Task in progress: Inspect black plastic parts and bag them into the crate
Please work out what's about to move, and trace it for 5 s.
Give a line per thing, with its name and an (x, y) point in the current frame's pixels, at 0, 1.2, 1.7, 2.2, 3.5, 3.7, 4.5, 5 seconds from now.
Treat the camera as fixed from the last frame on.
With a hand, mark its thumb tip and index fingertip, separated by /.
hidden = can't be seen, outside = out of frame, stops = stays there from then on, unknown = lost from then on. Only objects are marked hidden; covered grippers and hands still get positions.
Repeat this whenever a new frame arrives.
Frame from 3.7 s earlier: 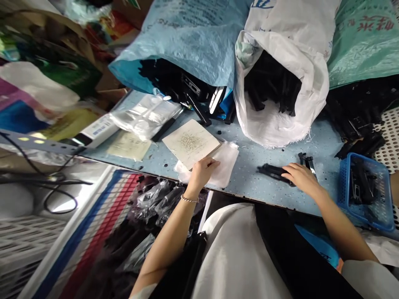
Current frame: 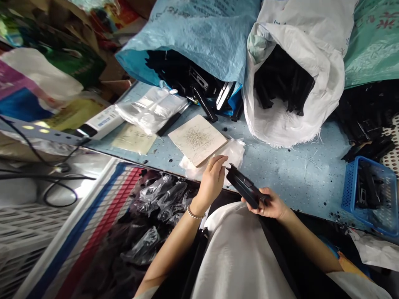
black plastic part pair: hidden hidden hidden (300, 97) (314, 173) (323, 171) stops
black plastic part pair: hidden hidden hidden hidden (313, 92) (318, 89) (320, 127) (288, 143)
right hand: (260, 188)/(249, 193) (260, 178)/(257, 176) (273, 150)/(269, 150) (294, 145)/(289, 142) (289, 106)/(295, 107) (292, 104)/(289, 112) (283, 146)/(281, 153) (270, 147)/(269, 154)

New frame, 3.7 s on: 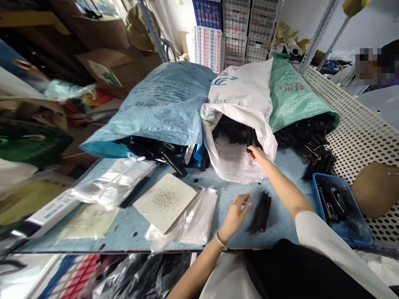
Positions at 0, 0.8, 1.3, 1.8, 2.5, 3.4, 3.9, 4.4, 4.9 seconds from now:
black plastic part pair: (251, 141) (232, 192) (229, 197) (253, 219) stops
black plastic part pair: hidden (241, 146) (241, 146) (245, 153) (235, 199) (228, 196) (229, 198) (227, 199) (241, 219)
left hand: (252, 202)/(251, 194) (236, 184)/(234, 187) (234, 193)/(230, 189) (240, 192)/(238, 183) (239, 186)/(238, 189) (232, 188)/(229, 189) (236, 199)/(232, 192) unknown
right hand: (246, 146)/(247, 151) (240, 189)/(243, 195) (235, 190)/(237, 196) (248, 160)/(246, 162) (242, 185)/(242, 195) (232, 219)/(239, 224) (232, 220)/(242, 234) (234, 216)/(242, 232) (240, 162)/(238, 158)

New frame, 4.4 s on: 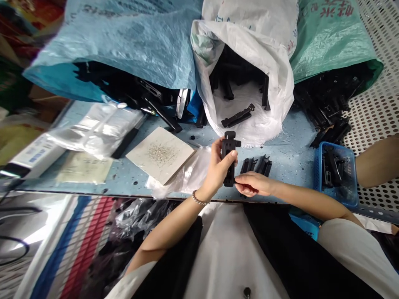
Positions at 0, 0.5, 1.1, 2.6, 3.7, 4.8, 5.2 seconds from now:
black plastic part pair: (229, 158) (244, 176) stops
black plastic part pair: (238, 116) (235, 116) (242, 157) (224, 150) (231, 170) stops
black plastic part pair: hidden hidden hidden hidden (228, 142) (225, 172) (221, 216)
right hand: (234, 175)/(242, 189) (243, 121)/(242, 117) (244, 155)/(252, 158) (240, 159)/(242, 169) (246, 141)/(245, 147) (264, 174)/(266, 161) (240, 202)/(231, 193)

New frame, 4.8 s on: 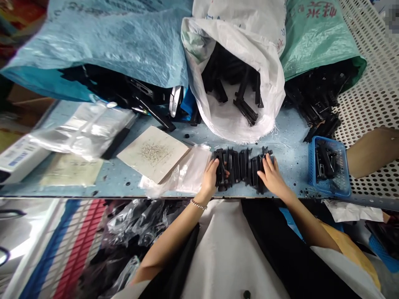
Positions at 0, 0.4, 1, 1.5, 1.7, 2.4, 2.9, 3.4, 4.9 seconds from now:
black plastic part pair: (244, 166) (244, 166) (244, 166) (244, 166) (244, 166) (244, 166) (244, 166) (244, 166) (240, 147)
black plastic part pair: (234, 166) (234, 166) (234, 166) (234, 166) (234, 166) (234, 166) (218, 164) (190, 169) hidden
black plastic part pair: (221, 169) (217, 210) (221, 157) (201, 155) (209, 181) hidden hidden hidden hidden
small clear plastic bag: hidden (193, 170) (193, 170) (186, 176) (190, 169) hidden hidden hidden hidden
left hand: (218, 157)/(224, 162) (224, 186)/(231, 199) (191, 169)/(188, 175) (172, 176)/(183, 172) (174, 173)/(182, 159) unknown
right hand: (260, 169)/(262, 157) (237, 196)/(227, 188) (226, 171)/(221, 170) (207, 163)/(203, 166) (218, 179)/(212, 191) (223, 176)/(220, 169) (229, 170)/(235, 159) (214, 169)/(205, 171) (239, 149)/(235, 149)

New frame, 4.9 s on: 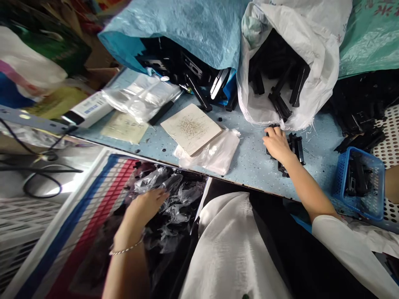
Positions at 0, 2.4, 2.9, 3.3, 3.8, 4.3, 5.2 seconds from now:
black plastic part pair: (297, 149) (297, 149) (297, 149) (297, 149) (297, 149) (295, 151) (259, 151)
black plastic part pair: (285, 159) (276, 162) (258, 154) (235, 162) (221, 160) hidden hidden
left hand: (179, 186)/(180, 188) (182, 189)/(180, 195) (217, 149)/(216, 153) (209, 153)/(217, 142) (231, 193)/(240, 177) (172, 201)/(164, 211) (224, 153)/(222, 157)
right hand: (267, 142)/(261, 143) (280, 153)/(271, 152) (260, 167)/(258, 168) (240, 171)/(234, 176) (235, 183)/(230, 175) (291, 161)/(299, 159) (264, 166)/(257, 165)

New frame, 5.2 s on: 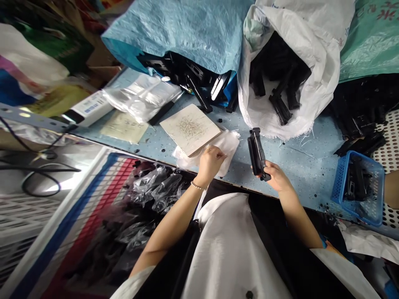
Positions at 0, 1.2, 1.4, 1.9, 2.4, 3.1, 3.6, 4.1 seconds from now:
black plastic part pair: (257, 154) (229, 144) (230, 144) (245, 156) (238, 179) (237, 160) hidden hidden
black plastic part pair: (280, 108) (280, 108) (280, 108) (280, 108) (280, 108) (280, 108) (281, 106) (258, 126)
small clear plastic bag: (226, 149) (219, 158) (219, 158) (226, 154) (225, 149) (237, 154) hidden hidden
left hand: (224, 154)/(221, 158) (219, 155)/(211, 157) (215, 154)/(210, 151) (216, 157)/(222, 156) (216, 162)/(224, 150) (242, 185)/(252, 172) unknown
right hand: (263, 169)/(256, 168) (236, 154)/(233, 154) (239, 155)/(235, 155) (252, 167)/(246, 167) (256, 178)/(240, 186) (237, 183)/(236, 172) (275, 119)/(280, 109) (261, 137)/(261, 132)

